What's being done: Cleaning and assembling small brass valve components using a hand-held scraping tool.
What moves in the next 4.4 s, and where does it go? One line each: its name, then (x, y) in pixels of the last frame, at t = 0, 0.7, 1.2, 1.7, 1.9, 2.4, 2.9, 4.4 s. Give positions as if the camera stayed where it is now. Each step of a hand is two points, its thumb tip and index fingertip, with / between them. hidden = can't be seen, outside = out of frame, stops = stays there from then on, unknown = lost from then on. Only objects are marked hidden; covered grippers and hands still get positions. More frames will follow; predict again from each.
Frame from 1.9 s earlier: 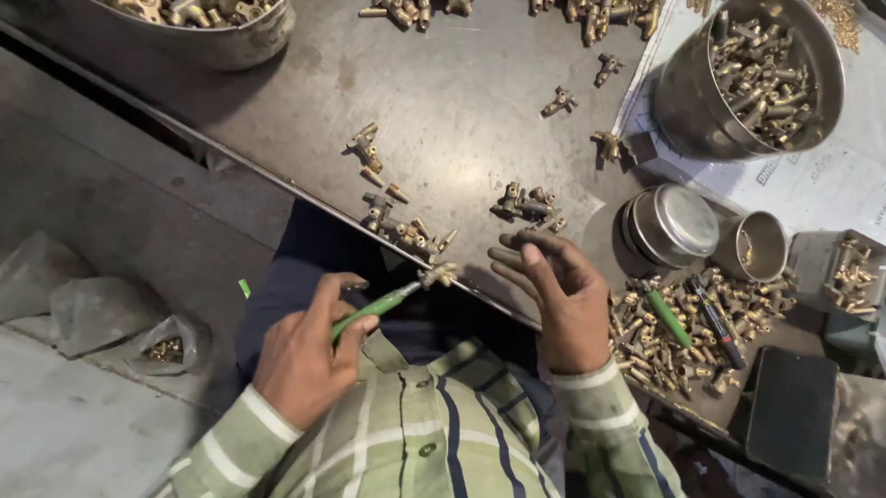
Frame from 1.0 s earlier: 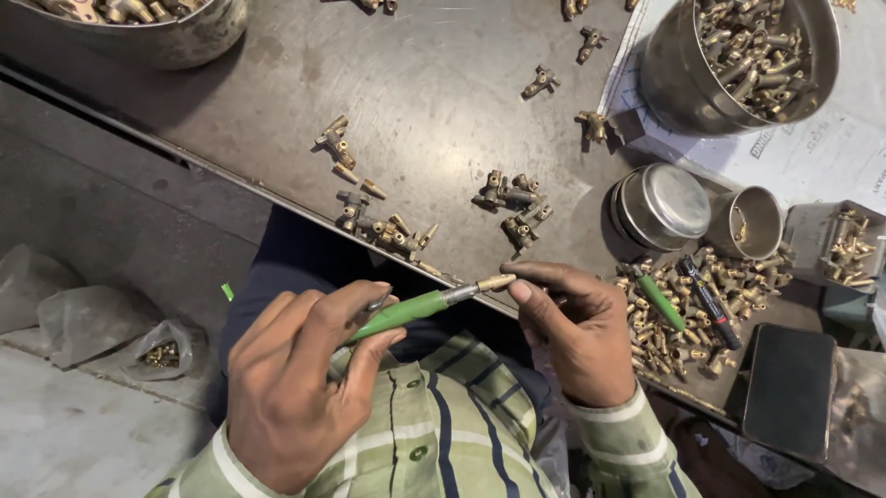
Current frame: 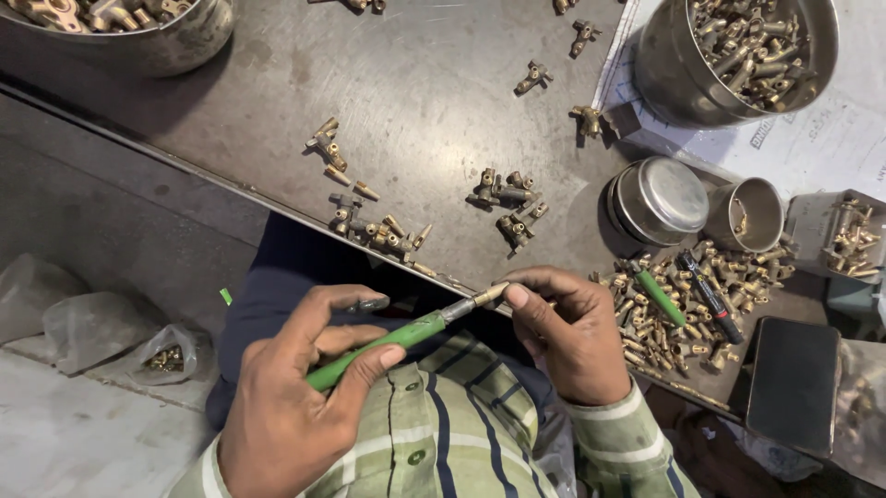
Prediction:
green-handled scraping tool: (392, 343) (297, 291) (274, 282) (257, 281) (270, 285) (309, 292) (323, 310) (343, 308)
brass valve body: hidden hidden hidden hidden (408, 231) (504, 263) (514, 274) (560, 282)
tapered brass valve pin: hidden hidden hidden hidden hidden (449, 253) (454, 262) (491, 262)
left hand: (392, 347)/(371, 295) (298, 300)/(258, 256) (271, 293)/(228, 255) (254, 289)/(212, 255) (269, 292)/(229, 256) (311, 299)/(274, 253) (326, 316)/(292, 273) (344, 318)/(311, 274)
right hand: (516, 295)/(503, 290) (482, 253)/(482, 234) (412, 218)/(412, 206) (404, 241)/(410, 222) (396, 236)/(402, 220) (469, 263)/(459, 257) (472, 268)/(460, 266) (506, 279)/(512, 261)

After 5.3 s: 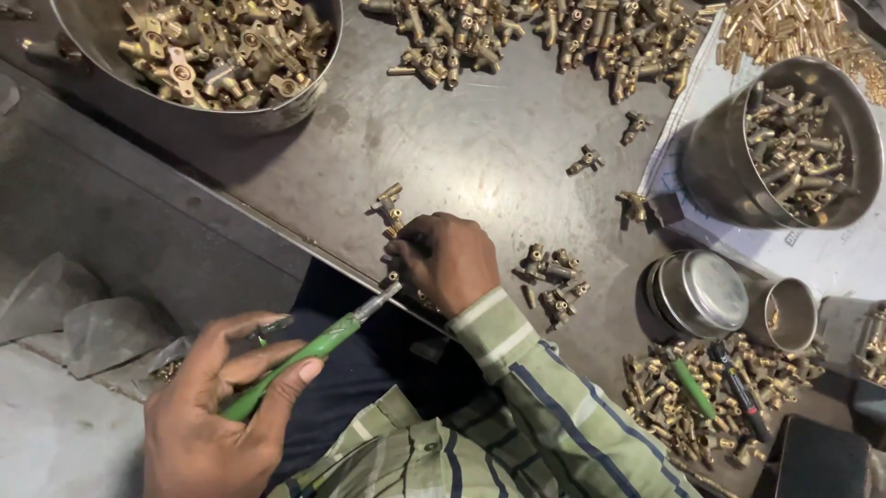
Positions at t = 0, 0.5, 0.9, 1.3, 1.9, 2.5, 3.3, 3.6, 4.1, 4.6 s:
green-handled scraping tool: (312, 353) (341, 344) (401, 371) (410, 384) (410, 381) (472, 396) (473, 389) (435, 392) (450, 393) (588, 440)
brass valve body: (559, 325) (531, 299) (596, 373) (606, 386) (594, 379) (596, 383) (532, 349) (521, 359) (562, 332) hidden
tapered brass valve pin: (392, 234) (482, 284) (546, 351) (554, 361) (541, 357) (543, 378) hidden hidden (508, 348) (553, 310)
left hand: (310, 359)/(278, 321) (341, 356)/(308, 309) (399, 380)/(371, 330) (409, 393)/(385, 346) (408, 390)/(383, 342) (432, 419)/(441, 377) (460, 403)/(463, 366) (416, 406)/(415, 365) (425, 408)/(422, 357) (484, 420)/(482, 325)
right hand: (393, 246)/(402, 237) (488, 303)/(489, 278) (549, 369)/(554, 343) (568, 378)/(558, 363) (560, 370)/(548, 360) (559, 385)/(549, 372) (566, 343)/(548, 324) (532, 364)/(510, 330) (581, 323)/(560, 301) (580, 380)/(560, 349)

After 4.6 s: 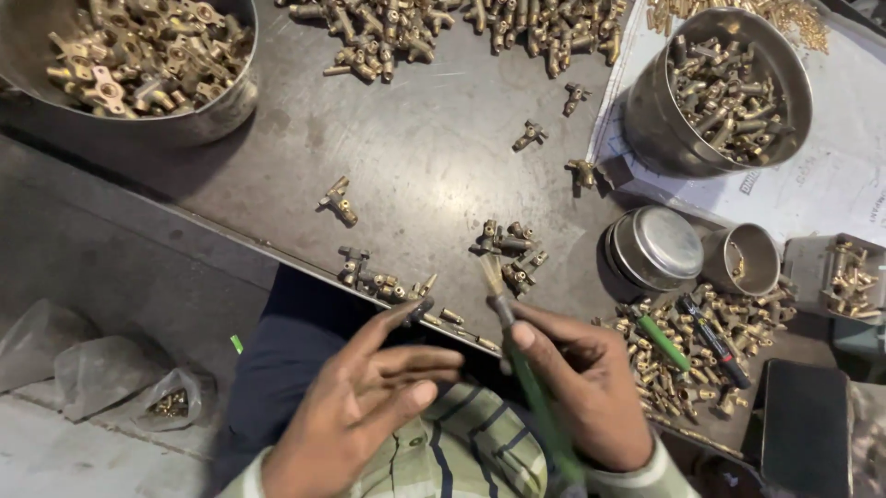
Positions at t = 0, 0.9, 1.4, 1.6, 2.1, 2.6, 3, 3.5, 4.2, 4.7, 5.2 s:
green-handled scraping tool: (537, 394) (551, 422) (411, 319) (433, 334) (441, 334) (419, 343) (434, 352) (448, 351) (451, 332) (453, 359) (434, 347)
brass valve body: hidden hidden (507, 309) (547, 278) (514, 293) (517, 297) (516, 298) (515, 292) (517, 293) (574, 278) (528, 297)
tapered brass valve pin: (491, 275) (486, 314) (494, 244) (523, 290) hidden hidden hidden hidden hidden (544, 298) hidden
left hand: (426, 385)/(424, 298) (419, 379)/(480, 311) (395, 335)/(372, 281) (405, 355)/(397, 318) (408, 373)/(440, 335) (391, 350)/(381, 300) (405, 364)/(407, 319) (426, 356)/(429, 331) (420, 352)/(430, 320) (434, 362)/(445, 309) (422, 356)/(415, 304)
right hand: (522, 337)/(504, 312) (526, 368)/(498, 336) (533, 283)/(500, 263) (586, 269)/(561, 264) (542, 283)/(520, 274) (542, 302)/(527, 262) (541, 297)/(526, 279) (538, 285)/(525, 271) (542, 281)/(523, 273) (600, 276)/(576, 262) (545, 305)/(531, 301)

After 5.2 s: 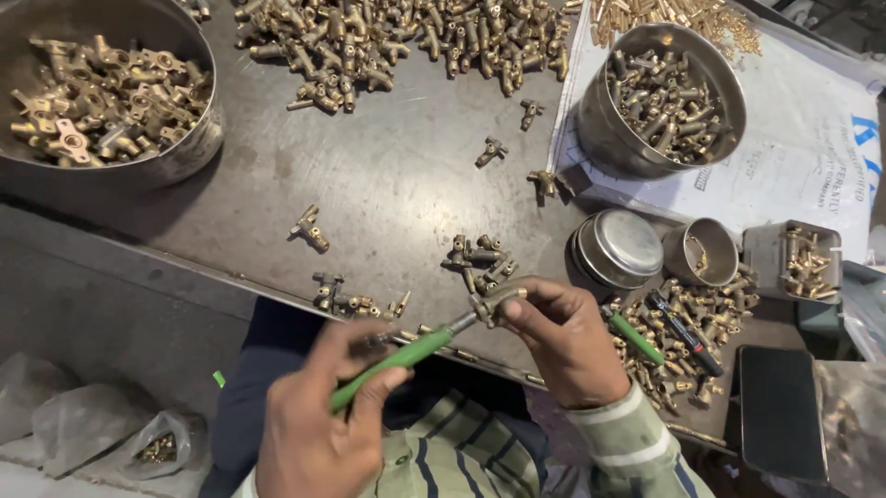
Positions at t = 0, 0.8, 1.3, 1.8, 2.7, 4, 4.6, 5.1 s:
green-handled scraping tool: (403, 358) (404, 372) (383, 368) (467, 293) (227, 345) (374, 353) (307, 386) (372, 375)
brass valve body: (494, 303) (508, 323) (487, 319) hidden hidden hidden hidden hidden
brass valve body: (379, 311) (379, 311) (379, 311) (375, 313) (370, 315) (425, 289) (375, 324) (500, 302)
left hand: (393, 368)/(381, 319) (403, 380)/(382, 328) (374, 372)/(356, 328) (461, 299)/(450, 236) (217, 366)/(186, 335) (349, 373)/(339, 335) (304, 393)/(281, 351) (365, 388)/(343, 336)
right hand: (510, 309)/(498, 306) (552, 322)/(531, 296) (499, 330)/(494, 304) (580, 302)/(548, 301) (390, 323)/(368, 309) (436, 295)/(442, 269) (426, 299)/(421, 279) (522, 273)/(497, 262)

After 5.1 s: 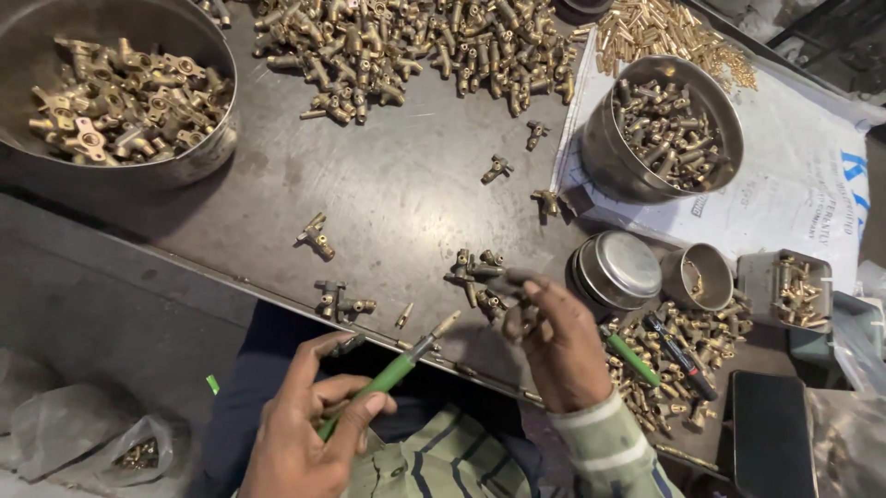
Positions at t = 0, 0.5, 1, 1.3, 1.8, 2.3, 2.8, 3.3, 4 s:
green-handled scraping tool: (381, 383) (376, 372) (383, 382) (380, 387) (362, 411) (373, 402) (374, 403) (375, 410) (340, 394)
brass valve body: (515, 315) (489, 322) (482, 333) (476, 333) (430, 358) (444, 365) (450, 378) (449, 372) (429, 329)
tapered brass valve pin: (446, 324) (454, 330) (463, 345) (460, 349) hidden hidden hidden hidden (404, 337)
left hand: (374, 396)/(352, 342) (362, 387)/(343, 349) (370, 393)/(350, 358) (366, 402)/(346, 367) (360, 422)/(342, 368) (362, 413)/(355, 366) (353, 420)/(348, 384) (361, 420)/(353, 372) (339, 397)/(317, 357)
right hand: (535, 288)/(509, 275) (520, 307)/(492, 298) (509, 316)/(484, 310) (503, 315)/(475, 307) (454, 340)/(432, 324) (453, 375)/(441, 347) (457, 392)/(447, 357) (453, 379)/(444, 360) (502, 319)/(490, 295)

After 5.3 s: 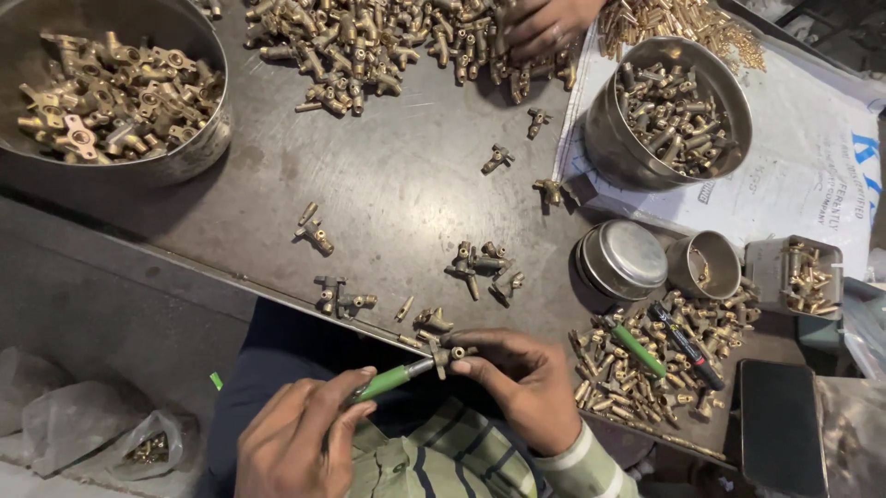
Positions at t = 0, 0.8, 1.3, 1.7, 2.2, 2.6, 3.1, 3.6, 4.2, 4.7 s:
green-handled scraping tool: (379, 383) (371, 388) (383, 394) (383, 397) (383, 379) (383, 374) (414, 364) (411, 396) (399, 365) (403, 386)
brass valve body: (448, 356) (440, 356) (460, 345) (459, 353) (459, 339) (459, 339) hidden hidden hidden hidden
brass valve body: (507, 288) (507, 288) (507, 288) (507, 288) (507, 288) (510, 293) (475, 341) (477, 353) (462, 334) (471, 338)
left hand: (355, 407)/(358, 370) (331, 408)/(349, 380) (368, 400)/(363, 361) (367, 394)/(357, 354) (372, 387)/(357, 348) (378, 384)/(358, 342) (394, 383)/(406, 333) (393, 402)/(394, 363) (368, 382)/(374, 360) (398, 397)/(400, 350)
right hand: (463, 367)/(456, 342) (456, 358)/(444, 361) (478, 349)/(461, 320) (465, 366)/(459, 342) (512, 316)/(507, 291) (527, 308)/(511, 285) (494, 342)/(480, 324) (492, 349)/(482, 333) (483, 321)/(472, 318) (489, 328)/(479, 317)

